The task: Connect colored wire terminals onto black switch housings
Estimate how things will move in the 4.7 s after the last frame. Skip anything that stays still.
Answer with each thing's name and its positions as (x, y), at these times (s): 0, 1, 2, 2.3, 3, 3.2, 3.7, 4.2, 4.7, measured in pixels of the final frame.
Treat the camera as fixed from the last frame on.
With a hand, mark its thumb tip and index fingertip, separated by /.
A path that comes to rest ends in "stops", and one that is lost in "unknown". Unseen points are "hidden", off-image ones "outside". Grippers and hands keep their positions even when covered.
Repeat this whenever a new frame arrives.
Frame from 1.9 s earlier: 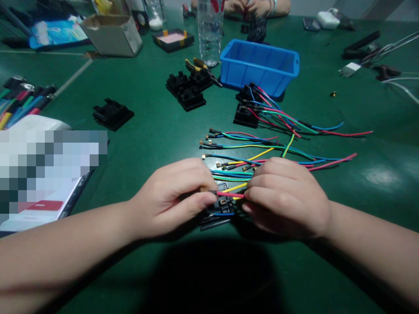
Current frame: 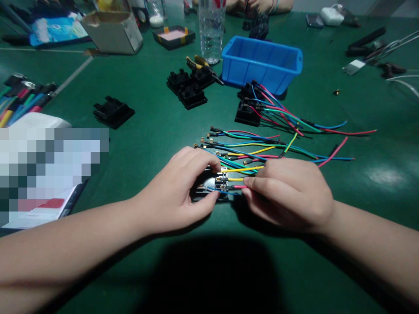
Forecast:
black switch housing with yellow wires: (212, 188) (216, 187) (220, 187) stops
red wire with terminal: (241, 187) (237, 186) (231, 186) stops
left hand: (214, 189)/(219, 175) (210, 182)/(219, 179) (201, 180)/(217, 187) (202, 180)/(218, 190) stops
right hand: (243, 191)/(251, 197) (245, 188)/(247, 192) (243, 193)/(231, 189) stops

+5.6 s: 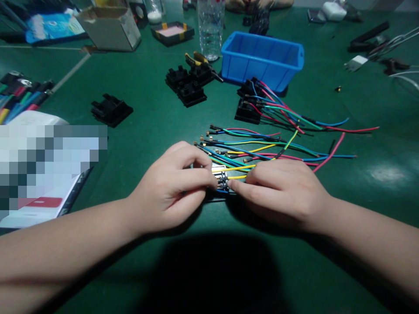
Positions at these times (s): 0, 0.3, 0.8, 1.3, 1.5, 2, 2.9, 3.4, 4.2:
black switch housing with yellow wires: (220, 186) (219, 186) (221, 187) (222, 188) (222, 189) (221, 188) (222, 188) (213, 183) (212, 185)
left hand: (203, 179)/(217, 191) (203, 180)/(216, 186) (204, 184)/(217, 191) (207, 185)/(217, 192) (205, 186)/(219, 192) (207, 182)/(221, 183) (207, 191)/(222, 193) (221, 191)/(221, 168) (221, 189)/(223, 173)
right hand: (243, 188)/(231, 186) (243, 189)/(231, 186) (243, 190)/(230, 186) (245, 192)/(230, 186) (246, 192)/(230, 186) (244, 192)/(230, 187) (242, 196)/(232, 188) (242, 195)/(233, 192) (241, 198)/(222, 188)

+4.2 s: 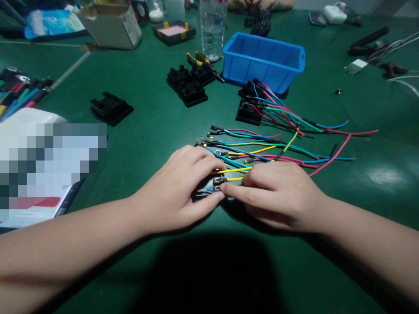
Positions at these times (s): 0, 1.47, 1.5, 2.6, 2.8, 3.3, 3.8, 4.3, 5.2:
black switch housing with yellow wires: (212, 186) (213, 187) (213, 187) (209, 189) (206, 188) (207, 186) (197, 185) (191, 183) (179, 177)
red wire with terminal: (223, 188) (232, 188) (233, 188) (232, 189) (232, 189) (229, 188) (236, 185) (253, 184) (266, 177)
left hand: (221, 190)/(224, 174) (221, 193)/(226, 177) (221, 193)/(226, 177) (216, 191)/(223, 179) (213, 191)/(219, 178) (220, 189)/(221, 179) (212, 184)/(213, 178) (207, 182)/(211, 173) (196, 179)/(202, 170)
right hand: (241, 200)/(223, 189) (240, 192)/(239, 190) (240, 192)/(239, 190) (240, 192)/(235, 189) (239, 193)/(234, 188) (241, 189)/(233, 187) (243, 186)/(235, 178) (246, 179)/(250, 178) (263, 167)/(265, 145)

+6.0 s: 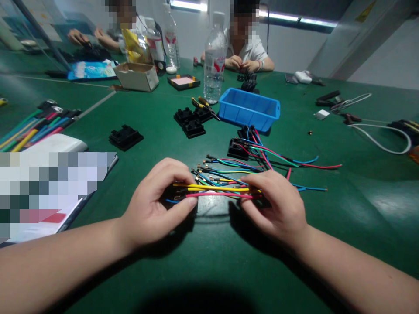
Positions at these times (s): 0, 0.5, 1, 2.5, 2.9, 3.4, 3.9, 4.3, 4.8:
black switch housing with yellow wires: (177, 194) (174, 183) (174, 183) (180, 185) (188, 198) (193, 209) (194, 183) (238, 133) (234, 133)
red wire with terminal: (242, 196) (233, 175) (233, 176) (247, 192) (254, 210) (246, 224) (247, 184) (278, 144) (276, 148)
left hand: (191, 194)/(195, 190) (188, 179)/(186, 178) (188, 180)/(185, 178) (194, 185)/(195, 183) (199, 198)/(204, 197) (205, 209)/(209, 205) (195, 187)/(195, 168) (196, 187)/(200, 171) (197, 188)/(202, 183)
right hand: (244, 195)/(240, 183) (252, 176)/(250, 171) (253, 173)/(249, 169) (268, 180)/(275, 136) (272, 183)/(269, 175) (245, 219)/(257, 211) (261, 178)/(266, 184) (285, 151)/(276, 145) (286, 153)/(275, 136)

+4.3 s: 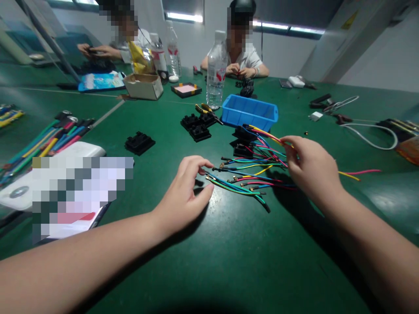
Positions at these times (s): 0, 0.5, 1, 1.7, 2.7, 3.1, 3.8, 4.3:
black switch housing with yellow wires: (245, 135) (240, 135) (231, 133) stops
red wire with terminal: (280, 143) (278, 147) (268, 148) stops
bunch of green, blue and red wires: (247, 179) (247, 179) (247, 179) (247, 179) (236, 183) (236, 181) (233, 179) (234, 178)
left hand: (211, 183)/(214, 169) (211, 184)/(216, 179) (211, 185)/(216, 185) (212, 187)/(216, 186) (210, 187)/(215, 180) (211, 186)/(215, 179) (221, 212)/(226, 190) (210, 191)/(216, 185)
right hand: (285, 149)/(277, 145) (286, 151)/(276, 137) (277, 159)/(269, 157) (268, 160)/(263, 150) (244, 204)/(238, 176) (246, 189)/(242, 174) (243, 184)/(237, 178) (249, 186)/(244, 180)

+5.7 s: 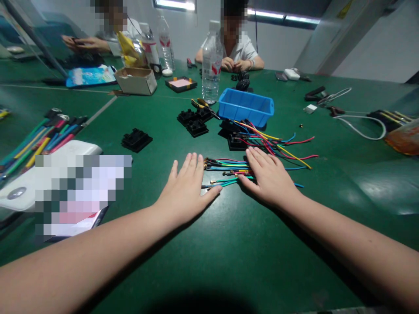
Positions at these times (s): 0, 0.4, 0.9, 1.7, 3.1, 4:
bunch of green, blue and red wires: (232, 172) (235, 173) (230, 172) (237, 174) (241, 176) (240, 173)
left hand: (219, 186)/(202, 156) (222, 190)/(210, 156) (222, 190)/(211, 157) (210, 149)/(214, 144) (226, 209)/(207, 205) (229, 179)/(211, 181)
right hand: (238, 175)/(246, 152) (234, 179)/(245, 152) (223, 187)/(231, 155) (224, 186)/(235, 155) (229, 179)/(233, 163) (230, 183)/(232, 158)

